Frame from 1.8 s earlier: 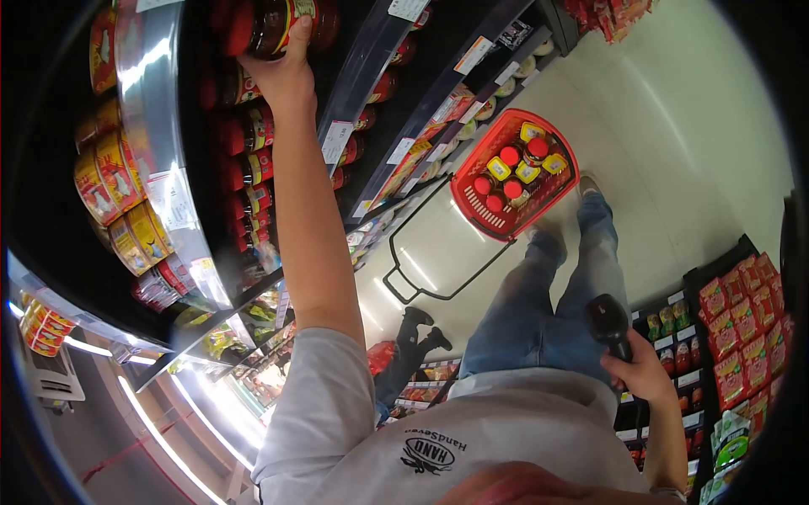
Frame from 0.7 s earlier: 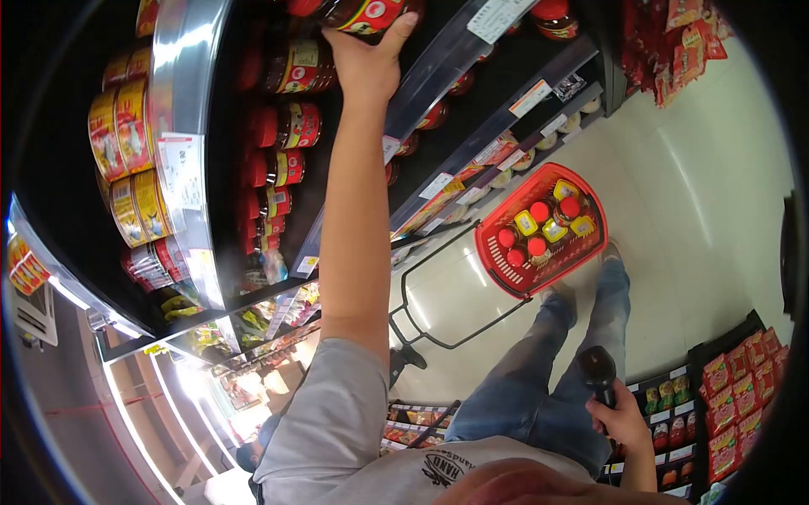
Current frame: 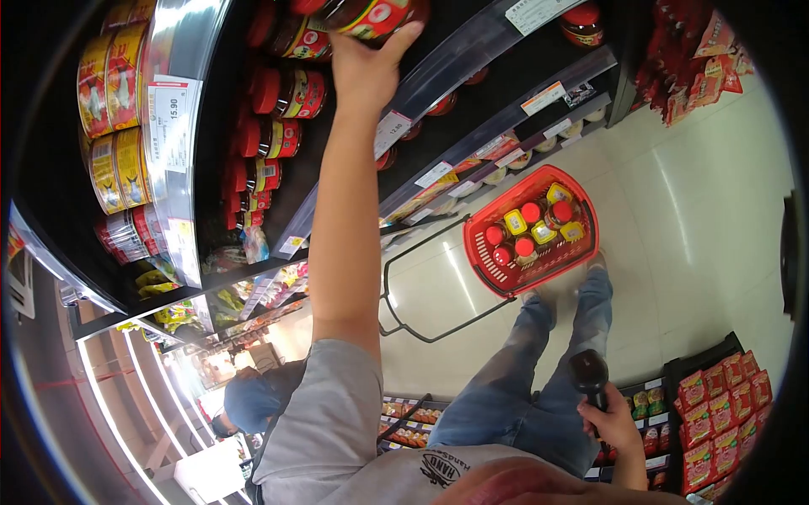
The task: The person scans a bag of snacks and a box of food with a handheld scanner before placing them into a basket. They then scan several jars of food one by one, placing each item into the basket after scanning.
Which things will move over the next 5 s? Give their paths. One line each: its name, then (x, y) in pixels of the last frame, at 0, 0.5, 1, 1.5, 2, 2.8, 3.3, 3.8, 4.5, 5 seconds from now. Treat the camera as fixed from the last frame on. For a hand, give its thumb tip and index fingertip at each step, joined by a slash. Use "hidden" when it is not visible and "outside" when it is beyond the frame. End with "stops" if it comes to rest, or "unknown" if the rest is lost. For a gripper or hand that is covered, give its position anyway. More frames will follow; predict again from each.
black handheld barcode scanner: (589, 376) (587, 377) (584, 377) (582, 377) (575, 373) (578, 363) (583, 366) (589, 364) (590, 364) (592, 357)
large red-lidded sauce jar: (362, 14) (320, 38) (308, 26) (313, 30) (319, 36) (367, 153) (481, 87) (484, 81) (481, 86) hidden
left hand: (417, 26)/(368, 3) (373, 51)/(325, 35) (355, 18)/(311, 10) (359, 21)/(314, 22) (371, 46)/(347, 43) (423, 166)/(352, 123) (508, 106)/(473, 73) (513, 101)/(479, 69) (509, 122)/(484, 93) (560, 238)/(547, 210)
right hand: (581, 410)/(589, 399) (580, 410)/(587, 402) (577, 411)/(584, 402) (575, 409)/(582, 400) (569, 403)/(572, 384) (573, 393)/(574, 374) (581, 392)/(581, 376) (587, 391)/(587, 374) (588, 389)/(588, 375) (589, 378)/(588, 367)

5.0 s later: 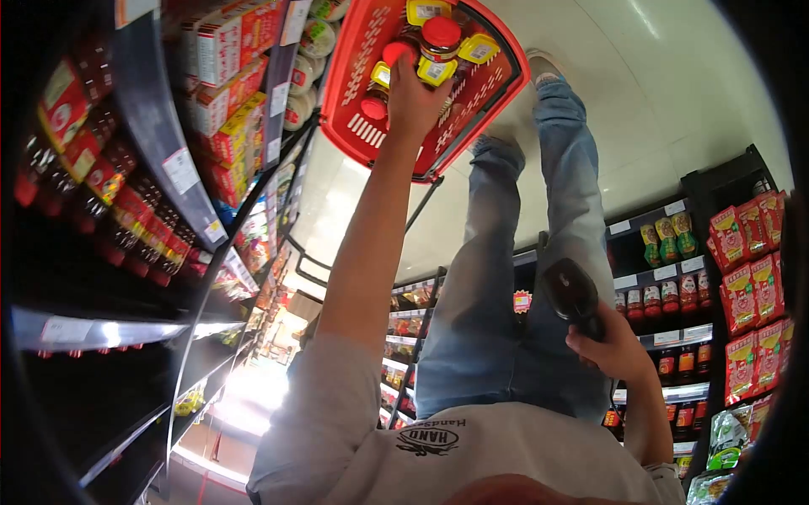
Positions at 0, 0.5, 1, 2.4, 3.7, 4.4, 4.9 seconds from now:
black handheld barcode scanner: (573, 295) (572, 300) outside outside hidden outside (510, 437)
large red-lidded sauce jar: (440, 39) (404, 65) (290, 487) outside hidden hidden hidden
left hand: (451, 80)/(405, 49) (425, 76)/(395, 57) (324, 469)/(260, 482) outside/(269, 503) unknown
right hand: (571, 342)/(570, 313) (564, 354)/(567, 328) outside outside unknown

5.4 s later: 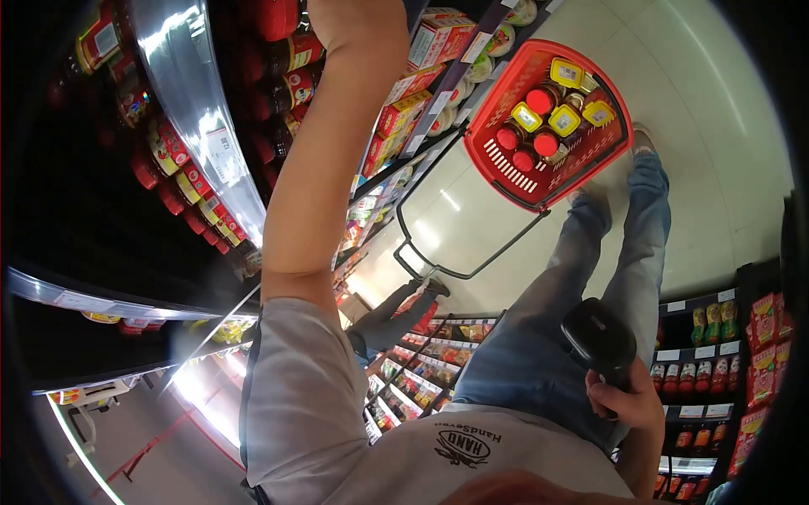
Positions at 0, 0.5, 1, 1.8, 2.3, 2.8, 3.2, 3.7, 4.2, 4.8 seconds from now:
black handheld barcode scanner: (600, 342) (600, 343) (597, 337) (607, 304) (617, 263) (702, 245) (716, 233) (704, 210) (639, 196) (602, 241)
large red-lidded sauce jar: (301, 15) (298, 52) (300, 33) (300, 33) (300, 33) (300, 33) hidden hidden hidden hidden
red-lidded chili jar with red and yellow label: (547, 146) (547, 146) (547, 146) (541, 139) (507, 199) (460, 56) outside outside hidden hidden
red-lidded chili jar with red and yellow label: (541, 100) (541, 100) (541, 100) (541, 100) (541, 100) (541, 100) (541, 100) (541, 100) (541, 100) (532, 113)
left hand: outside (359, 21)/(347, 2) (380, 28)/outside (549, 148)/(521, 135) (498, 230)/(500, 203) (476, 113)/(422, 51) outside outside (546, 132)/(526, 115) (533, 129)/(517, 105)
right hand: (593, 396)/(595, 359) (593, 396)/(596, 361) (592, 388)/(593, 357) (602, 341)/(602, 329) (611, 315)/(603, 280) (699, 331)/(680, 278) (713, 309)/(699, 264) (705, 285)/(692, 241) (643, 229)/(636, 216) (597, 280)/(597, 259)

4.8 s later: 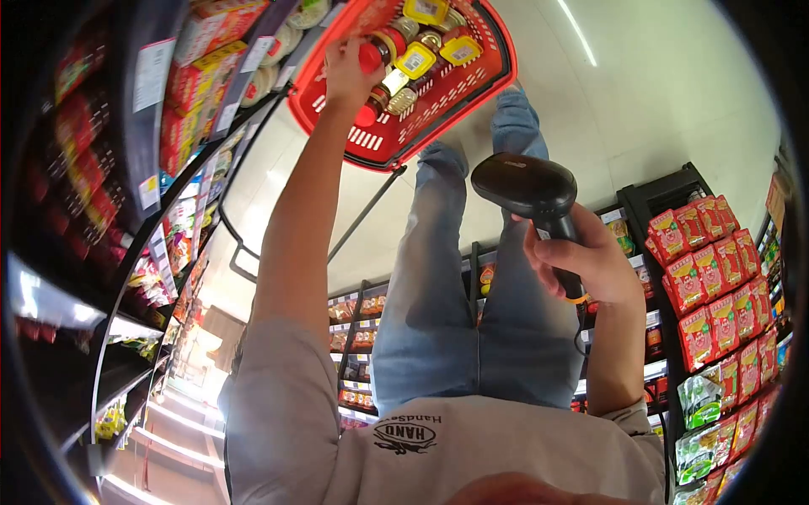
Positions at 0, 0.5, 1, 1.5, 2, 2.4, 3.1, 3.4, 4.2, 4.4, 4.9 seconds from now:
red-lidded chili jar with red and yellow label: (379, 49) (314, 404) outside outside outside outside hidden hidden hidden hidden hidden
left hand: (381, 68)/(361, 39) (319, 425)/(262, 417) outside outside outside outside unknown

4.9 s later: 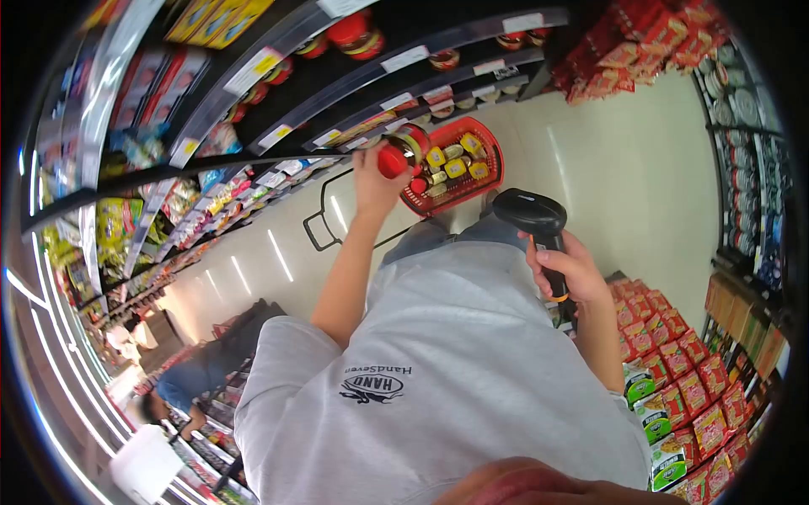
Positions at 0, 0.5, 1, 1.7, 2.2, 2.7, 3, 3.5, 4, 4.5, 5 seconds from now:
black handheld barcode scanner: (532, 218) (440, 263) (475, 241) (487, 251) (488, 241) (407, 257) (393, 259) (410, 264) (483, 247) (572, 214) (620, 201)
red-lidded chili jar with red and yellow label: (402, 150) (290, 81) hidden hidden hidden (308, 67) stops
red-lidded chili jar with red and yellow label: (420, 184) (420, 184) (420, 184) (424, 181) (426, 182) (340, 204) (297, 222) (309, 225) (350, 211) (407, 184) (461, 167)
left hand: (407, 169)/(384, 140) (298, 94)/(264, 73) (336, 100)/(312, 80) (429, 192)/(411, 179) (426, 193)/(413, 177) (337, 230)/(317, 220) (298, 246)/(285, 239) (306, 249)/(289, 242) (341, 239)/(328, 228) (398, 220)/(387, 195) (446, 204)/(450, 169)
right hand: (537, 254)/(522, 236) (436, 302)/(436, 278) (471, 272)/(469, 259) (490, 255)/(489, 257) (487, 258)/(485, 255) (409, 301)/(414, 278) (391, 303)/(400, 285) (402, 304)/(414, 291) (471, 286)/(481, 272) (563, 253)/(566, 243) (613, 238)/(612, 230)

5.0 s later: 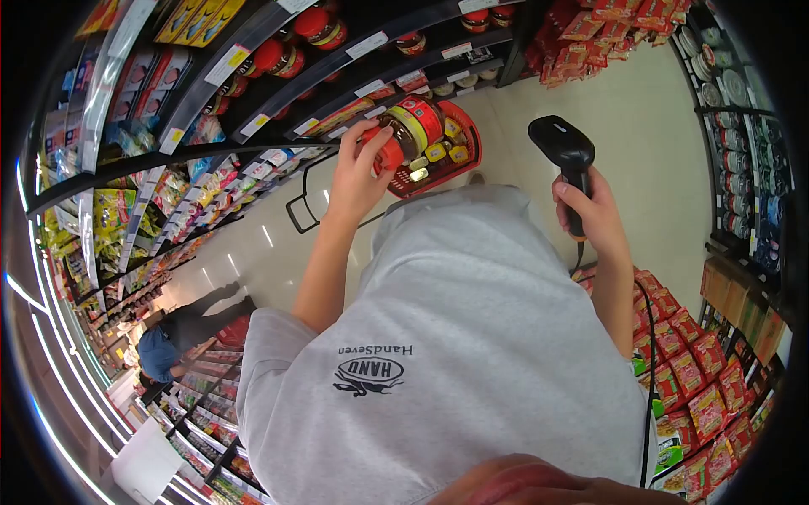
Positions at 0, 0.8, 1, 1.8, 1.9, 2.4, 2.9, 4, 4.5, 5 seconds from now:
black handheld barcode scanner: (564, 148) (584, 170) (580, 174) (578, 178) (575, 181) (536, 200) (497, 201) (481, 203) stops
red-lidded chili jar with red and yellow label: (404, 131) (426, 119) (421, 124) (446, 117) (451, 99) (456, 32) (453, 34) (447, 30) (452, 32) hidden
left hand: (394, 167)/(389, 131) (419, 130)/(390, 114) (415, 127)/(386, 120) (441, 114)/(422, 112) (448, 98)/(425, 94) (455, 37)/(432, 19) (455, 28)/(437, 15) (447, 32)/(441, 11) (445, 46)/(443, 19) (428, 41)/(409, 15)
right hand: (559, 184)/(561, 179) (578, 195)/(574, 191) (575, 198)/(570, 194) (574, 203)/(569, 195) (569, 205)/(566, 199) (532, 219)/(528, 212) (496, 215)/(492, 209) (480, 216)/(477, 210) stops

